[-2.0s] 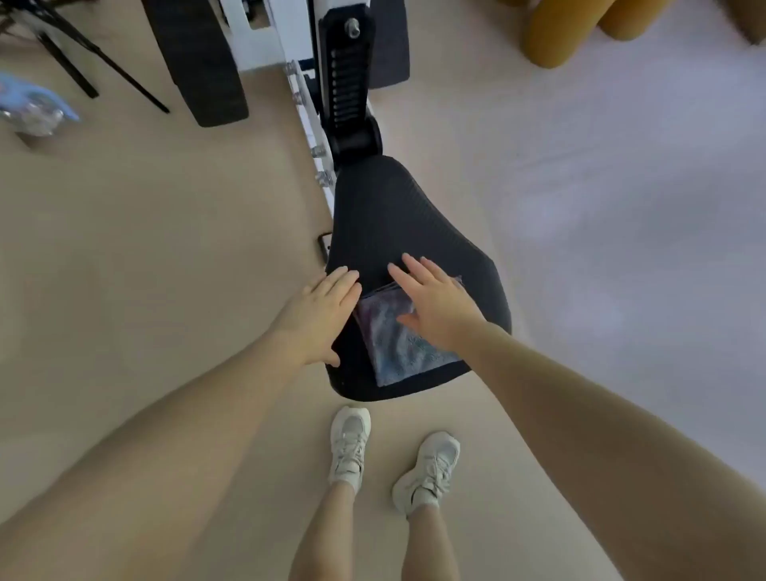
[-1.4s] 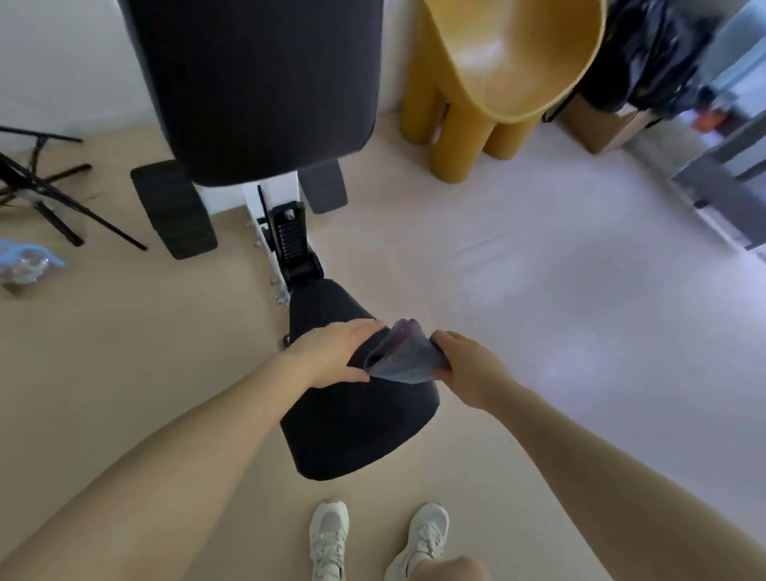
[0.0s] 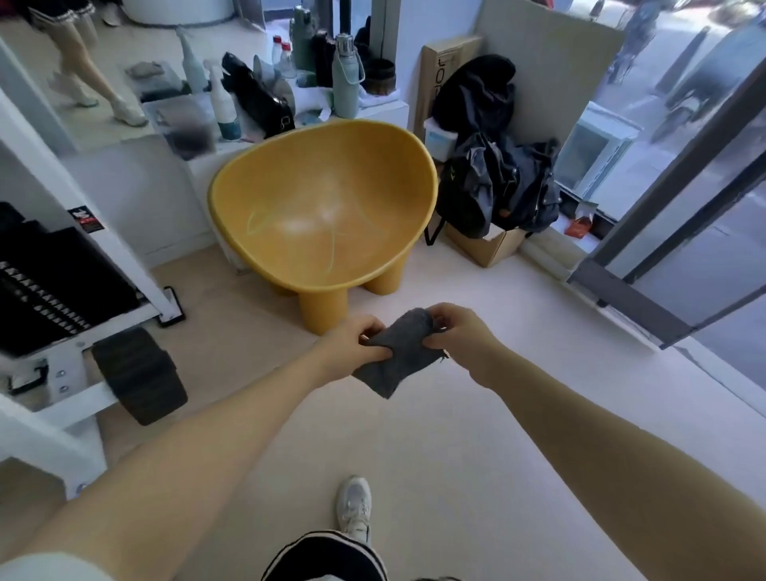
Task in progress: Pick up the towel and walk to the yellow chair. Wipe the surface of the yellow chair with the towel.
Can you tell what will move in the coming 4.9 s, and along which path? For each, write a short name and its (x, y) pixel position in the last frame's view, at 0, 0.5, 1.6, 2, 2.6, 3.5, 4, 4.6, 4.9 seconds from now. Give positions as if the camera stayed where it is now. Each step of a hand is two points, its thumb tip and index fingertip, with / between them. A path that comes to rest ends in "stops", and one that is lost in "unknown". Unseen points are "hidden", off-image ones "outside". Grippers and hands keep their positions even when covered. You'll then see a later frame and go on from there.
gray-blue towel: (401, 350) (386, 210) (297, 225) (255, 252) (291, 278) (278, 270) (313, 282) (281, 257) (313, 282)
left hand: (392, 354)/(390, 342) (377, 206)/(372, 207) (273, 242)/(257, 233) (277, 274)/(255, 269) (277, 275)/(262, 270) (280, 276)/(261, 274) (289, 279)/(269, 270) (315, 276)/(280, 270) (318, 276)/(281, 271)
right hand: (428, 343)/(417, 320) (391, 201)/(394, 194) (302, 227)/(291, 226) (264, 251)/(250, 246) (293, 276)/(282, 278) (283, 268)/(272, 270) (317, 280)/(307, 283) (288, 252)/(274, 253) (318, 279)/(306, 283)

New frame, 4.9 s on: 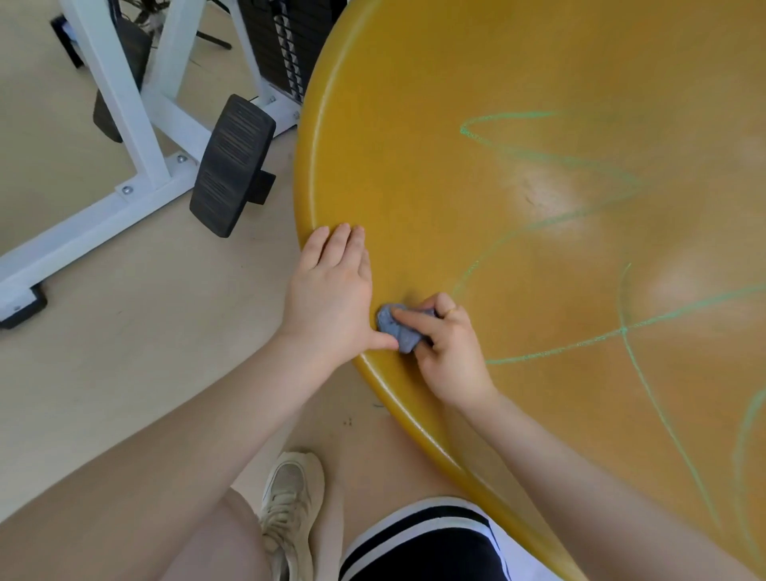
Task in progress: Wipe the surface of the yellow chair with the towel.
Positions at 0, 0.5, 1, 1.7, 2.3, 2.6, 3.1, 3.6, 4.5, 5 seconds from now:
gray-blue towel: (401, 326) (490, 236) (417, 323) (418, 310) (476, 207) (382, 177) (467, 140) (395, 101) (436, 27) outside
left hand: (407, 333)/(365, 225) (415, 330)/(391, 220) (418, 329)/(391, 222) (416, 328)/(392, 221) (387, 252)/(385, 159) (359, 134)/(382, 106) (355, 83)/outside (335, 74)/outside (334, 56)/(341, 4) (341, 85)/(342, 0)
right hand: (416, 336)/(392, 311) (515, 242)/(497, 217) (435, 327)/(413, 306) (420, 326)/(416, 302) (503, 216)/(492, 192) (378, 171)/(381, 142) (478, 150)/(480, 123) (398, 115)/(400, 67) (439, 44)/outside outside

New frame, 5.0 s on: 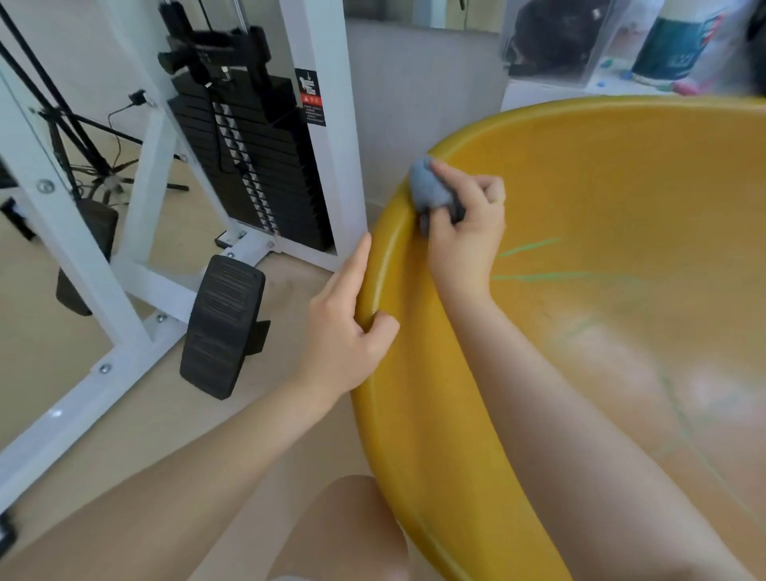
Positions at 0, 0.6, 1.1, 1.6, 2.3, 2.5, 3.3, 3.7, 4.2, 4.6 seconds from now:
gray-blue towel: (432, 192) (436, 195) (440, 208) (519, 162) (518, 200) (458, 259) (465, 294) (559, 220) (470, 283) (500, 260)
left hand: (387, 308)/(369, 229) (409, 226)/(403, 166) (415, 213)/(408, 151) (424, 215)/(414, 148) (444, 310)/(449, 192) (451, 312)/(458, 197) (452, 308)/(461, 202) (450, 312)/(459, 207) stops
right hand: (442, 206)/(433, 164) (446, 205)/(437, 160) (444, 216)/(448, 180) (523, 177)/(529, 142) (524, 218)/(519, 183) (464, 268)/(455, 238) (467, 304)/(451, 274) (571, 236)/(561, 204) (482, 289)/(462, 267) (506, 272)/(497, 243)

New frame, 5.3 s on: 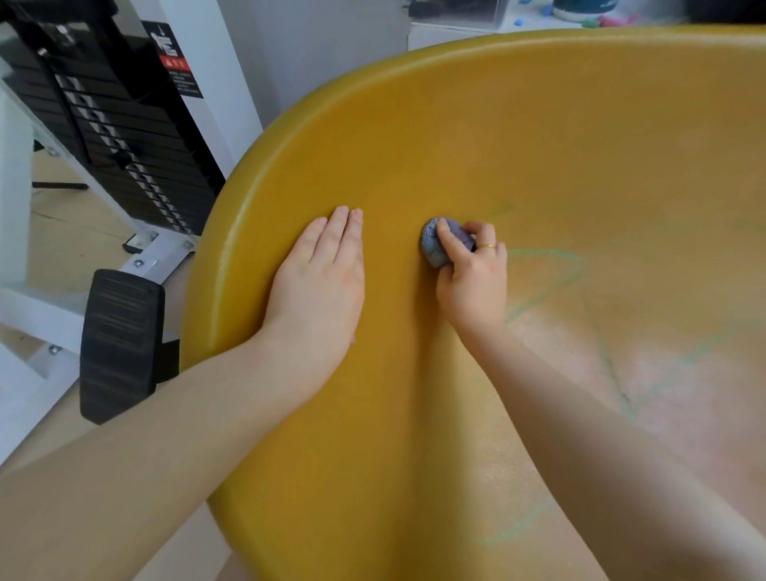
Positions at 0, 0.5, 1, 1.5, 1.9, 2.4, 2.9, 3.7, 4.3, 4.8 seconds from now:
gray-blue towel: (440, 242) (455, 235) (412, 321) (440, 270) (486, 207) (451, 281) (467, 265) (469, 344) (465, 352) (479, 389)
left hand: (355, 322)/(360, 211) (353, 299)/(360, 211) (353, 322)/(359, 212) (367, 334)/(375, 220) (410, 329)/(409, 213) (414, 328)/(412, 213) (412, 327)/(413, 219) (422, 330)/(421, 231) (407, 446)/(399, 326) (402, 505)/(413, 392)
right hand: (454, 260)/(440, 227) (456, 243)/(452, 224) (407, 334)/(402, 306) (446, 284)/(438, 258) (503, 221)/(485, 196) (463, 292)/(453, 274) (476, 273)/(463, 253) (459, 353)/(462, 333) (471, 349)/(461, 336) (498, 386)/(475, 365)

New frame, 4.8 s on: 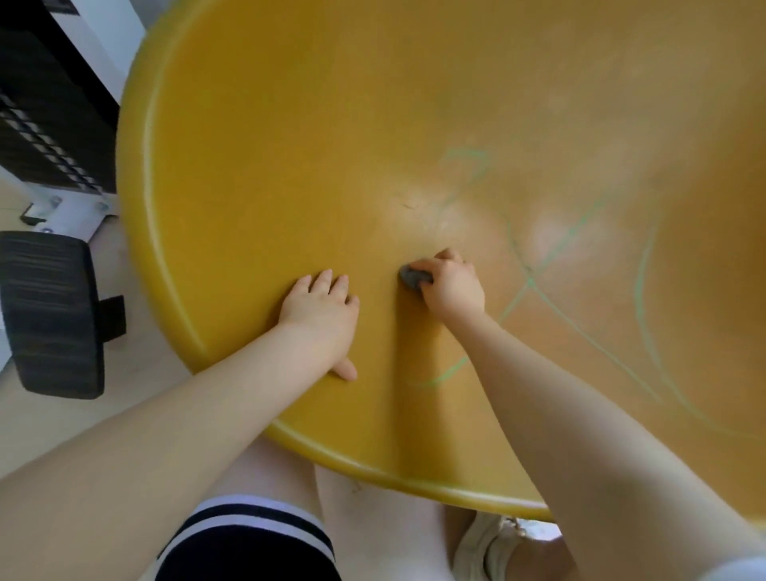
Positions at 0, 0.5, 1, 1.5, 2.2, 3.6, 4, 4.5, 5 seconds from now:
gray-blue towel: (414, 278) (381, 390) (397, 393) (428, 324) (419, 311) (306, 367) (365, 402) (461, 426) (473, 409)
left hand: (358, 367)/(356, 282) (364, 393)/(357, 311) (368, 392)/(366, 324) (374, 395)/(368, 334) (394, 400)/(372, 333) (286, 420)/(205, 388) (294, 421)/(202, 392) (453, 449)/(377, 373) (468, 435)/(404, 363)
right hand: (429, 271)/(409, 259) (383, 398)/(368, 373) (399, 394)/(386, 369) (437, 321)/(428, 311) (435, 308)/(421, 304) (311, 376)/(293, 355) (381, 407)/(347, 399) (473, 437)/(448, 428) (485, 408)/(461, 401)

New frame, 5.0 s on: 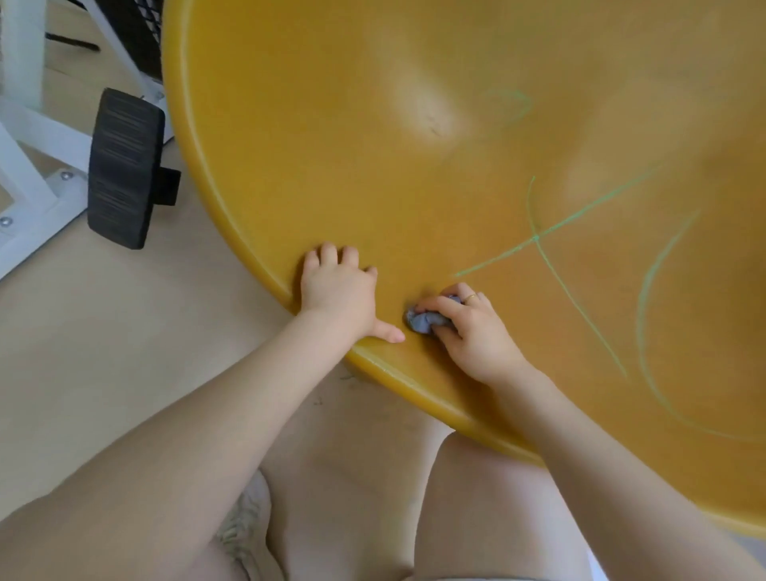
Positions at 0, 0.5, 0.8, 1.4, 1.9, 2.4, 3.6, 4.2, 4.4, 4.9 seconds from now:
gray-blue towel: (427, 319) (450, 245) (440, 332) (462, 290) (476, 219) (388, 206) (389, 155) (397, 141) (452, 121) (431, 126)
left hand: (410, 329)/(376, 256) (418, 325)/(400, 251) (421, 324)/(403, 249) (421, 324)/(406, 252) (420, 325)/(407, 250) (356, 211)/(362, 144) (366, 175)/(372, 87) (383, 172)/(392, 80) (395, 167)/(406, 71) (402, 162)/(407, 55)
right hand: (439, 322)/(418, 308) (465, 244)/(444, 233) (454, 343)/(428, 327) (477, 298)/(453, 283) (491, 221)/(474, 208) (399, 210)/(383, 196) (395, 161)/(389, 143) (398, 147)/(390, 135) (458, 134)/(452, 114) (437, 132)/(425, 122)

